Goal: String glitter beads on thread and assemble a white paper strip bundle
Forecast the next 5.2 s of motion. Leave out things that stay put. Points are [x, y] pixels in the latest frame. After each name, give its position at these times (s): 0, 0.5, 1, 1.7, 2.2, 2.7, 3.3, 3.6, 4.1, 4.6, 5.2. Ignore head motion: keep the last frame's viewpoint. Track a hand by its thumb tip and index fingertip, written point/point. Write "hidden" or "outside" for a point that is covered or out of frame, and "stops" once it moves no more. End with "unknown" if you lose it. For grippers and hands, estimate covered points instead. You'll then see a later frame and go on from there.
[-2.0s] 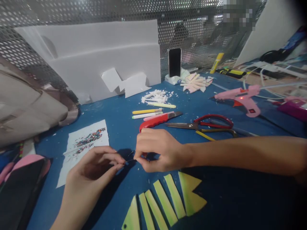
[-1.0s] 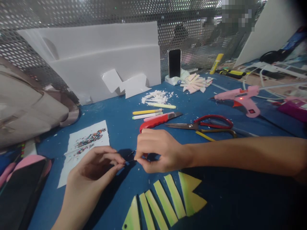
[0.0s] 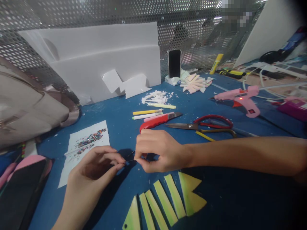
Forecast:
thin clear beading thread: [133, 160] [133, 166] [133, 170] [132, 169] [131, 166] [131, 165] [133, 162] [134, 161] [134, 162] [132, 169] [133, 157]
tiny glitter bead: hidden hidden hidden hidden hidden hidden [127, 165] [128, 164] [128, 165] [131, 170] hidden
left hand: [120, 162]/[114, 153] [126, 166]/[122, 160] [127, 167]/[124, 162] [127, 165]/[122, 161] [96, 142]/[97, 139] [102, 143]/[101, 144] [124, 166]/[120, 165] [124, 164]/[121, 164] [124, 164]/[122, 164] [128, 168]/[125, 173] [131, 181]/[129, 191]
right hand: [140, 158]/[143, 162] [138, 163]/[139, 165] [134, 169]/[135, 168] [134, 170]/[134, 167] [133, 165]/[134, 166] [133, 164]/[136, 165] [140, 161]/[144, 165] [141, 158]/[145, 163] [140, 158]/[143, 163] [134, 166]/[135, 167] [136, 153]/[134, 155]

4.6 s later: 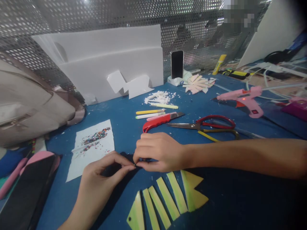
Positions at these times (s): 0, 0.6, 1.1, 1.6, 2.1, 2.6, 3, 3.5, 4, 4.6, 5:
thin clear beading thread: [136, 165] [137, 154] [139, 172] [137, 164] [136, 167] [136, 163] [135, 157] stops
left hand: [132, 164]/[129, 169] [135, 177]/[134, 185] [134, 172]/[131, 179] [115, 151]/[117, 144] [107, 149]/[106, 151] [107, 145]/[103, 148] [127, 158]/[122, 161] [129, 166]/[127, 164] [131, 166]/[129, 158] [131, 166]/[130, 157] [132, 166]/[132, 160]
right hand: [138, 162]/[138, 163] [140, 150]/[138, 152] [140, 176]/[138, 171] [139, 162]/[139, 165] [139, 163]/[140, 166] [139, 162]/[140, 164] [138, 157]/[140, 159] [140, 157]/[142, 159] [139, 154]/[140, 157] stops

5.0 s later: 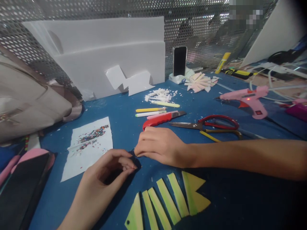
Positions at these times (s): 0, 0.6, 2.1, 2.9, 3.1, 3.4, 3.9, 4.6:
thin clear beading thread: [135, 158] [134, 164] [134, 154] [136, 168] [137, 167] [136, 166] [136, 165] [136, 169]
left hand: [131, 167]/[131, 161] [132, 167]/[133, 159] [131, 165]/[129, 154] [127, 172]/[116, 154] [128, 172]/[116, 151] [127, 168]/[118, 148] [128, 166]/[121, 146] [129, 168]/[122, 147]
right hand: [139, 153]/[139, 156] [139, 154]/[136, 160] [142, 151]/[135, 152] [140, 168]/[140, 168] [140, 164]/[141, 167] [140, 163]/[142, 165] [139, 159]/[141, 164] [138, 163]/[139, 166]

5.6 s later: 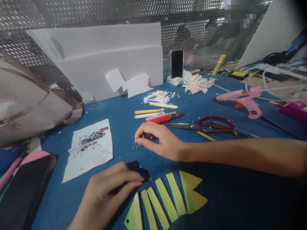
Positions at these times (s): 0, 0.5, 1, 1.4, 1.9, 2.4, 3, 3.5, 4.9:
thin clear beading thread: [136, 144] [135, 144] [135, 145] [135, 147] [136, 153] [137, 150] [136, 149] [136, 149] [136, 142]
left hand: [135, 178]/[142, 185] [107, 153]/[110, 150] [112, 152]/[109, 155] [120, 159]/[118, 162] [131, 168]/[128, 165] [133, 169]/[131, 162] [133, 167]/[131, 159] [131, 169]/[128, 160] [125, 162]/[121, 154]
right hand: [138, 140]/[139, 144] [138, 141]/[137, 144] [138, 142]/[138, 145] [139, 144]/[138, 147] [143, 147]/[143, 153] [142, 144]/[143, 149] [142, 143]/[143, 148] [142, 143]/[143, 148] [145, 133]/[143, 139]

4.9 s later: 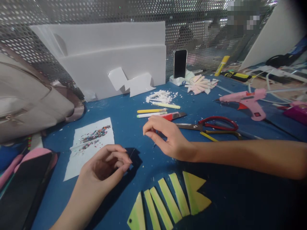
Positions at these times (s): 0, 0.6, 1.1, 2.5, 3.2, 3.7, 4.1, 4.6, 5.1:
thin clear beading thread: [140, 141] [135, 159] [138, 164] [139, 157] [139, 157] [138, 152] [138, 147] stops
left hand: [128, 161]/[124, 153] [132, 162]/[129, 159] [134, 163]/[129, 154] [107, 149]/[107, 147] [106, 151]/[105, 155] [121, 155]/[115, 157] [124, 159]/[119, 153] stops
right hand: [149, 132]/[147, 138] [142, 156]/[137, 157] [142, 160]/[140, 162] [141, 155]/[143, 158] [141, 155]/[143, 158] [142, 150]/[144, 153] [146, 144]/[149, 148] stops

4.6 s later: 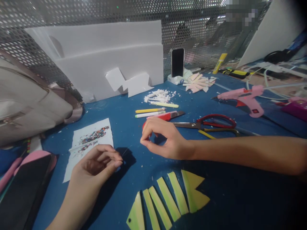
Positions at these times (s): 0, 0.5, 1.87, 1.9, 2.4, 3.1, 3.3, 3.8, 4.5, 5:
thin clear beading thread: [135, 145] [135, 145] [133, 147] [133, 147] [132, 148] [134, 156] [133, 155] [134, 153] [136, 169] [136, 161]
tiny glitter bead: [123, 162] [123, 162] [118, 159] [118, 159] [116, 159] hidden hidden hidden hidden hidden
left hand: [120, 157]/[114, 154] [121, 157]/[115, 153] [116, 155]/[109, 150] [116, 155]/[109, 150] [115, 155]/[107, 152] [125, 163]/[120, 160] [120, 160]/[117, 160] [119, 160]/[118, 163] [133, 166]/[130, 156] [131, 165]/[132, 163]
right hand: [144, 140]/[148, 145] [143, 141]/[147, 145] [143, 144]/[146, 148] [143, 144]/[146, 149] [143, 144]/[146, 148] [141, 153]/[142, 156] [142, 152]/[142, 156] [142, 150]/[143, 154] [138, 170]/[136, 166] [139, 161]/[140, 161]

